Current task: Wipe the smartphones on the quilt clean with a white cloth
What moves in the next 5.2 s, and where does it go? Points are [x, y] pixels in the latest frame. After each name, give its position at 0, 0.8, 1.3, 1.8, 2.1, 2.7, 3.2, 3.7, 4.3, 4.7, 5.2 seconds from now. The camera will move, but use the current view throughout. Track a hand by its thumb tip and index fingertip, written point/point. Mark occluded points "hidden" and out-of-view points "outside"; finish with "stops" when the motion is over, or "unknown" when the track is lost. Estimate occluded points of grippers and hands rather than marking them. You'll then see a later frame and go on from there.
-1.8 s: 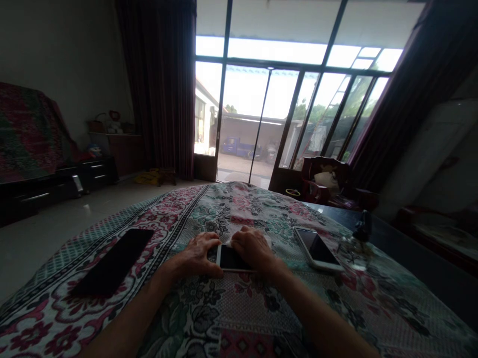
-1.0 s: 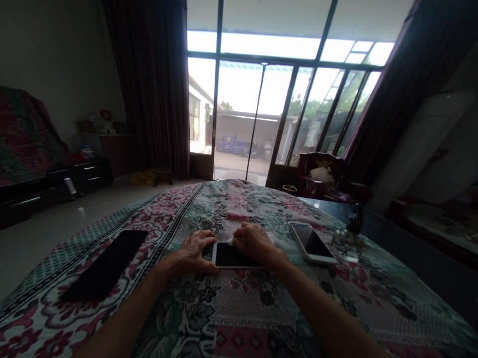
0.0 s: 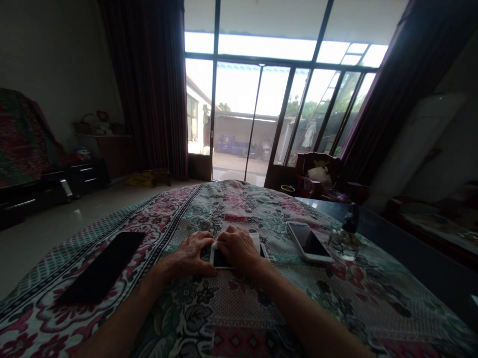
small white cloth: [216, 245] [218, 248] [219, 253] [236, 260] [237, 256] [235, 265] [232, 255] [254, 264] [261, 266] [236, 262] [218, 251]
right hand: [219, 243]/[219, 245] [222, 249]/[220, 251] [221, 260]/[222, 267] [241, 260]/[238, 264] [239, 258]/[240, 263] [242, 264]/[237, 266] [236, 256]/[232, 256] [260, 265]/[255, 266] [268, 269]/[261, 267] [241, 261]/[240, 264] [216, 265]/[217, 267]

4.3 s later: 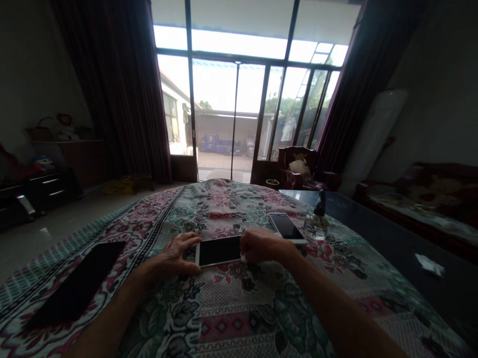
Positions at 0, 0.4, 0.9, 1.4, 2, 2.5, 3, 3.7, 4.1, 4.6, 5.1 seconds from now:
small white cloth: [244, 257] [220, 256] [202, 249] [210, 260] [225, 244] [210, 250] [238, 237] [207, 245] [215, 242] [243, 236] [245, 239]
right hand: [251, 258]/[244, 258] [225, 255]/[224, 258] [201, 262]/[202, 264] [214, 260]/[214, 264] [228, 242]/[229, 244] [214, 250]/[216, 253] [239, 233]/[240, 237] [212, 247]/[207, 249] [220, 249]/[213, 249] [249, 243]/[240, 240] [251, 244]/[241, 241]

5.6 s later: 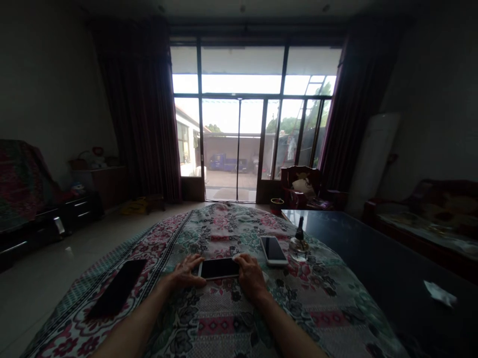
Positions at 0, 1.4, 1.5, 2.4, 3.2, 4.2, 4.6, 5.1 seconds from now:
small white cloth: [236, 259] [239, 262] [237, 262] [235, 268] [235, 262] [231, 258] [213, 262] [210, 263]
right hand: [242, 266]/[233, 261] [243, 274]/[235, 265] [243, 275]/[236, 262] [244, 283]/[233, 271] [242, 272]/[232, 263] [235, 265]/[228, 262] [209, 274]/[204, 272] [207, 275]/[202, 274]

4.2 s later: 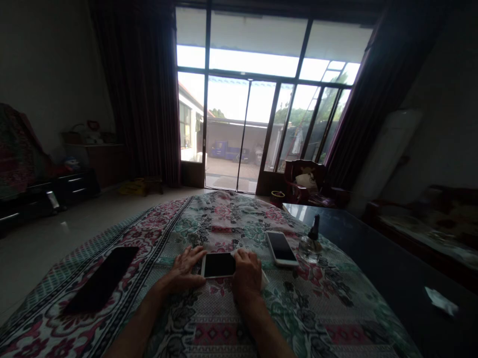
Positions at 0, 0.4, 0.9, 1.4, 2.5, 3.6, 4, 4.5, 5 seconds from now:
small white cloth: [235, 254] [214, 257] [212, 258] [213, 252] [234, 267] [218, 260] [239, 255] [234, 256] [214, 255]
right hand: [240, 262]/[232, 257] [210, 270]/[204, 267] [207, 271]/[202, 269] [211, 265]/[207, 262] [238, 280]/[227, 275] [215, 278]/[209, 267] [245, 266]/[236, 257] [236, 265]/[229, 262] [210, 271]/[205, 262]

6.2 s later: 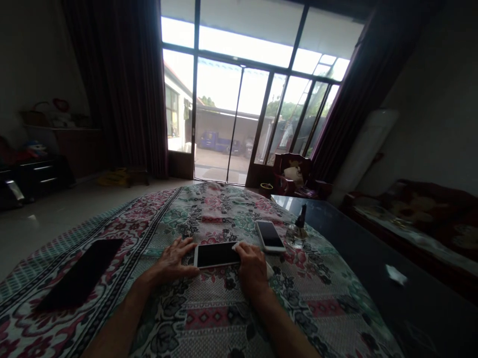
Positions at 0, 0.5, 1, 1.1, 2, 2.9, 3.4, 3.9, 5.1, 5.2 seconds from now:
small white cloth: [238, 246] [224, 249] [202, 249] [207, 247] [232, 242] [225, 252] [224, 244] [218, 253] [236, 252] [236, 252]
right hand: [243, 257]/[233, 247] [225, 259]/[218, 254] [197, 264]/[195, 257] [203, 259]/[201, 255] [236, 249]/[228, 245] [229, 261]/[219, 257] [228, 251]/[219, 249] [221, 265]/[212, 262] [235, 264]/[228, 261] [235, 263]/[228, 260]

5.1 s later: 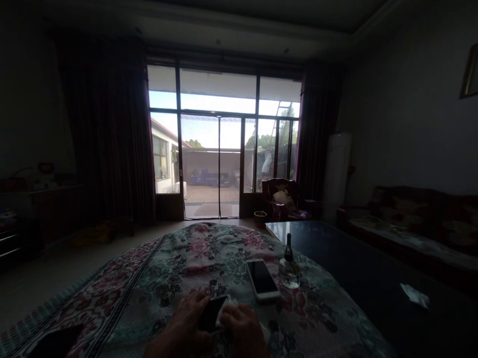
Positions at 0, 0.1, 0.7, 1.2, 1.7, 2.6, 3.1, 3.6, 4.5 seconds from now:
white smartphone: [208, 316] [209, 316] [198, 325] [199, 329] [199, 329] [192, 312] [193, 314] [196, 317] [199, 319]
small white cloth: [224, 309] [224, 310] [212, 314] [215, 311] [218, 312] [220, 289] [215, 294] [217, 298] [218, 302]
left hand: [206, 343]/[214, 300] [206, 343]/[215, 302] [196, 353]/[205, 315] [200, 356]/[207, 306] [203, 356]/[207, 316] [195, 329]/[207, 299] [197, 330]/[207, 302] [201, 340]/[208, 306] [206, 339]/[209, 307]
right hand: [224, 328]/[216, 325] [224, 327]/[216, 324] [217, 326]/[207, 328] [224, 319]/[213, 320] [225, 317]/[214, 317] [226, 291]/[220, 290] [219, 299]/[212, 298] [222, 299]/[215, 299] [223, 302]/[215, 303]

